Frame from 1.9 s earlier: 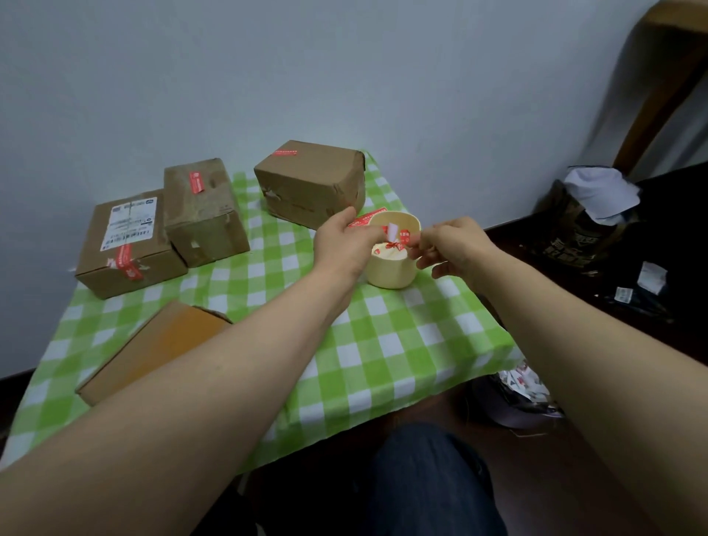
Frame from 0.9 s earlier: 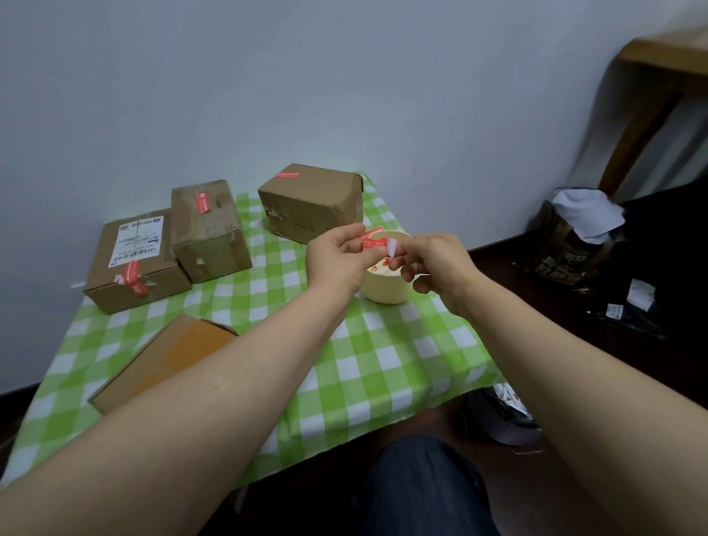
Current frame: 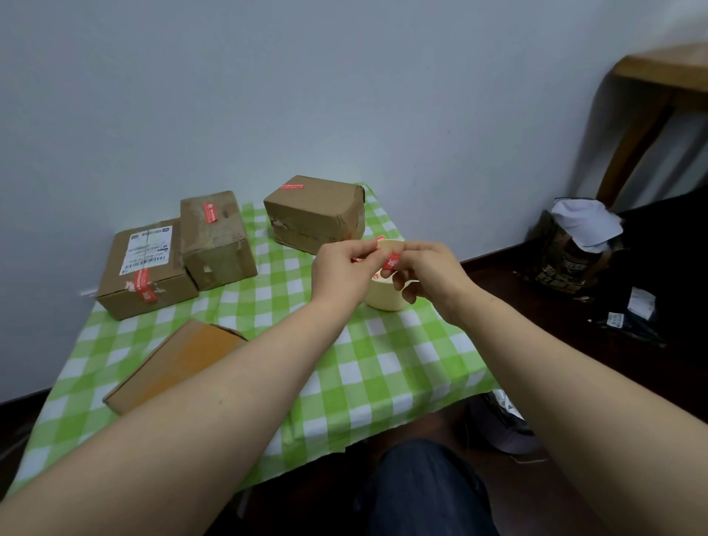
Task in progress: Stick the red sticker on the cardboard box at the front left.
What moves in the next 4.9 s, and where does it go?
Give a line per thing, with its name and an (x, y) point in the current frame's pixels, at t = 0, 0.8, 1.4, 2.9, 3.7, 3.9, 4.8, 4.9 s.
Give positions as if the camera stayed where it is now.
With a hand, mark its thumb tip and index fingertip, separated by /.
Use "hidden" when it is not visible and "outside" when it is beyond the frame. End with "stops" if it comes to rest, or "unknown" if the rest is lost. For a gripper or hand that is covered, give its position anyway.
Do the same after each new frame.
crumpled red sticker scrap: (391, 261) (391, 247) (382, 266) hidden hidden hidden hidden hidden
roll of red stickers: (378, 239) (378, 239) (368, 237) (314, 223) (282, 288) (277, 291) (308, 312) (310, 311)
left hand: (391, 246)/(379, 239) (368, 245)/(360, 237) (359, 253)/(364, 254) (297, 216)/(303, 215) (282, 285)/(266, 254) (281, 269)/(273, 249) (317, 279)/(315, 282) (319, 278)/(317, 279)
right hand: (395, 267)/(380, 263) (399, 249)/(395, 244) (379, 264)/(381, 251) (327, 224)/(336, 215) (307, 274)/(309, 247) (307, 263)/(302, 240) (307, 261)/(310, 265) (310, 260)/(312, 264)

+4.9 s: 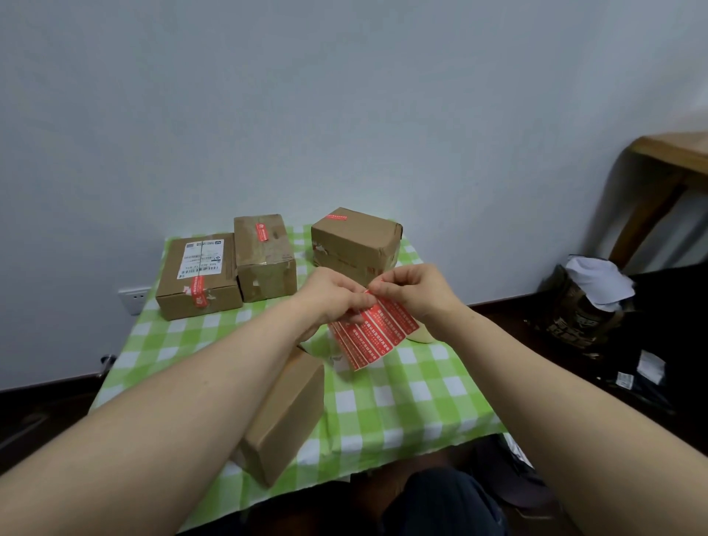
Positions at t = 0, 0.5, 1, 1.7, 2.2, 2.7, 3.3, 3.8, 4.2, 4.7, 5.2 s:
roll of red stickers: (373, 333) (372, 329) (370, 324) (370, 317) (366, 317) (359, 322) stops
red sticker strip: hidden hidden hidden (391, 291) (391, 288) (413, 274) (371, 277) (304, 311) (286, 328) (295, 343) (289, 342)
left hand: (373, 304)/(371, 305) (374, 302)/(370, 300) (373, 294)/(370, 294) (382, 306)/(376, 299) (380, 303)/(374, 299) (364, 290)/(363, 265) (348, 285)/(349, 283) (306, 313)/(306, 305) (290, 327)/(299, 310) (271, 311)/(273, 320) (272, 306)/(275, 317)
right hand: (369, 287)/(372, 292) (371, 285)/(375, 288) (372, 274)/(374, 281) (375, 286)/(380, 290) (386, 277)/(385, 286) (421, 284)/(416, 281) (381, 284)/(386, 274) (325, 301)/(327, 288) (294, 305)/(301, 299) (294, 314)/(296, 304) (287, 317)/(294, 313)

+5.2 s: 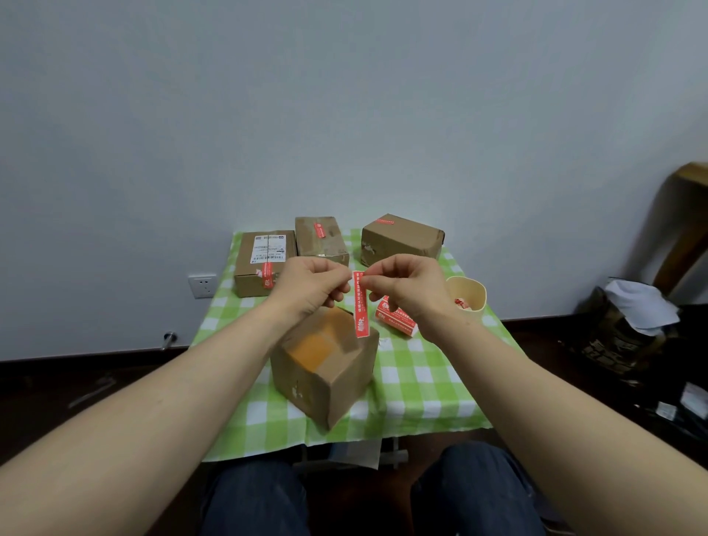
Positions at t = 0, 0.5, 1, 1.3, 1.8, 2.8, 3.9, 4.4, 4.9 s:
red sticker strip: (361, 304) (355, 300) (398, 270) (439, 279) (484, 300) (485, 279) (377, 263) (379, 265) (348, 277)
white sticker backing paper: hidden (347, 310) (371, 261) (390, 267) hidden hidden hidden hidden hidden
cardboard box with orange tape: (325, 366) (325, 366) (325, 366) (325, 366) (325, 366) (325, 366) (321, 336) (319, 350) (326, 362)
left hand: (348, 276)/(352, 283) (366, 278)/(367, 287) (354, 263)/(357, 266) (372, 259)/(372, 264) (435, 318)/(432, 311) (447, 283)/(445, 281) (284, 305)/(288, 301) (328, 360)/(315, 277) (312, 250)/(333, 300)
right hand: (361, 284)/(367, 280) (370, 281)/(371, 288) (413, 275)/(415, 280) (464, 283)/(463, 285) (501, 302)/(502, 305) (498, 287)/(500, 288) (384, 280)/(369, 317) (383, 283)/(377, 316) (375, 271)/(370, 269)

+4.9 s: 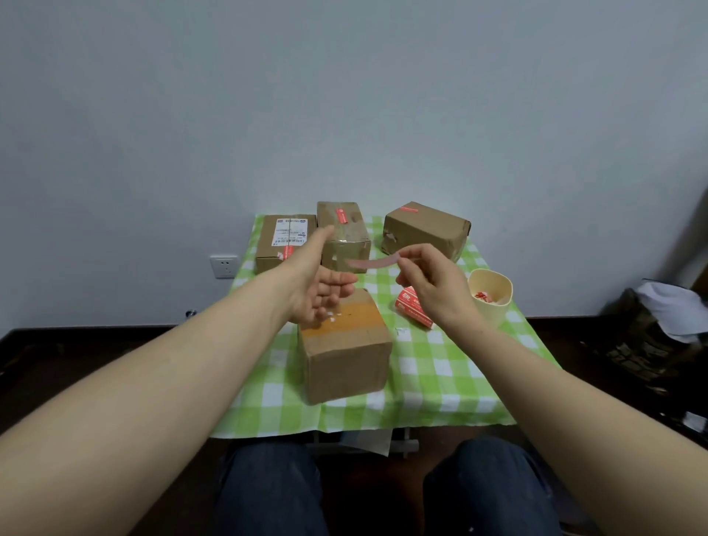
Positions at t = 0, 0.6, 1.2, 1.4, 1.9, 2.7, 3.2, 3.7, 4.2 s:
red sticker strip: (373, 263) (371, 271) (364, 265) (357, 270) (340, 295) (340, 313) (341, 315) stops
left hand: (337, 234)/(356, 286) (349, 268)/(346, 307) (344, 256)/(339, 262) (340, 257)/(338, 263) (319, 289)/(313, 301) (313, 310)/(300, 319) (316, 308)/(304, 315) (318, 313)/(301, 312) (314, 318)/(298, 311)
right hand: (401, 258)/(396, 256) (398, 263)/(391, 261) (403, 256)/(386, 279) (376, 268)/(378, 281) (358, 293)/(367, 300) (352, 302)/(369, 314) (353, 305)/(368, 316) stops

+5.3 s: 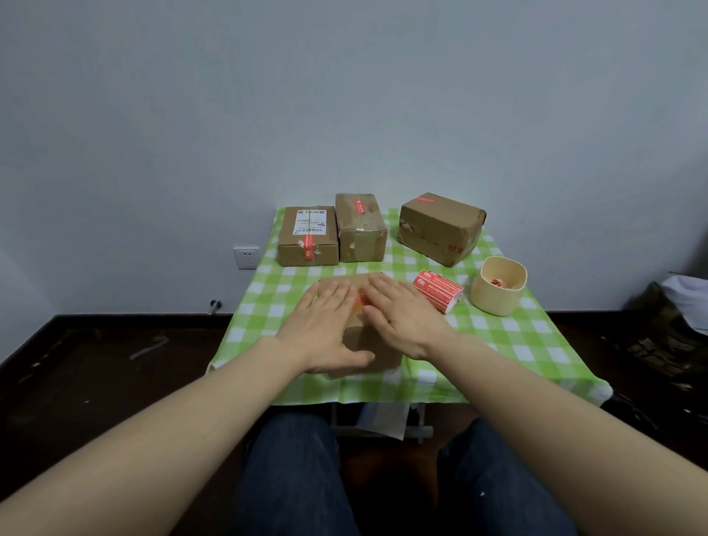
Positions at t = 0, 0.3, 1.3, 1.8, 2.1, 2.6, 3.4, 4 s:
cardboard box with orange tape: (363, 326) (363, 326) (363, 326) (363, 326) (363, 326) (362, 324) (317, 275) (351, 267)
left hand: (376, 350)/(355, 279) (360, 344)/(339, 276) (366, 357)/(345, 275) (364, 361)/(342, 278) (357, 359)/(332, 277) (331, 301)/(315, 305) (341, 246)/(262, 265) (342, 269)/(317, 243)
right hand: (364, 306)/(363, 279) (372, 305)/(372, 279) (361, 345)/(353, 279) (359, 348)/(348, 282) (385, 341)/(370, 279) (389, 292)/(395, 304) (342, 310)/(339, 266) (368, 285)/(375, 264)

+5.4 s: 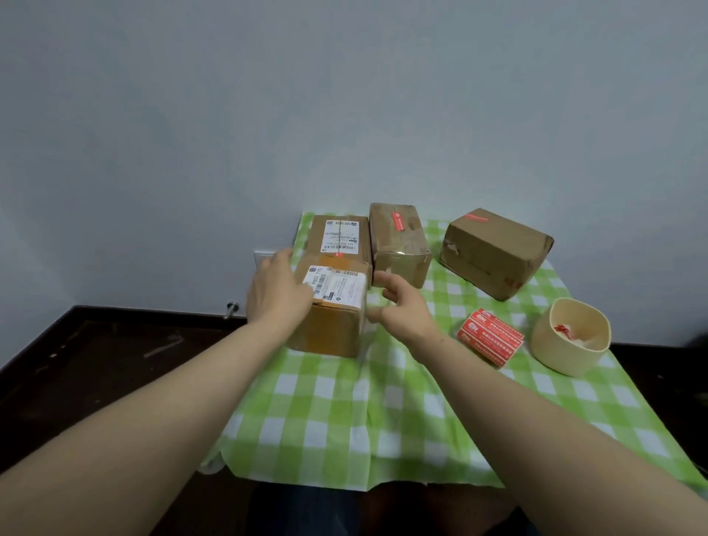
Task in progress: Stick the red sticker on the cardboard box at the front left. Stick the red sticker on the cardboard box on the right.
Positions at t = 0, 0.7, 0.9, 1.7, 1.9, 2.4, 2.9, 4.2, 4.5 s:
plain cardboard box with red sticker: (496, 253) (500, 249) (494, 250) (499, 223) (496, 232) (463, 365) (459, 386) stops
left hand: (293, 282)/(286, 246) (466, 258)/(466, 249) (473, 252)/(478, 253) (497, 235)/(489, 236) (489, 241)/(485, 242) (452, 372)/(455, 358) (456, 380)/(421, 326) (461, 382)/(412, 301) (462, 382)/(411, 303)
right hand: (366, 313)/(370, 274) (529, 258)/(547, 234) (510, 241)/(554, 221) (543, 221)/(558, 215) (550, 227)/(566, 219) (514, 360)/(526, 354) (500, 349)/(497, 338) (441, 309)/(446, 304) (441, 321)/(445, 315)

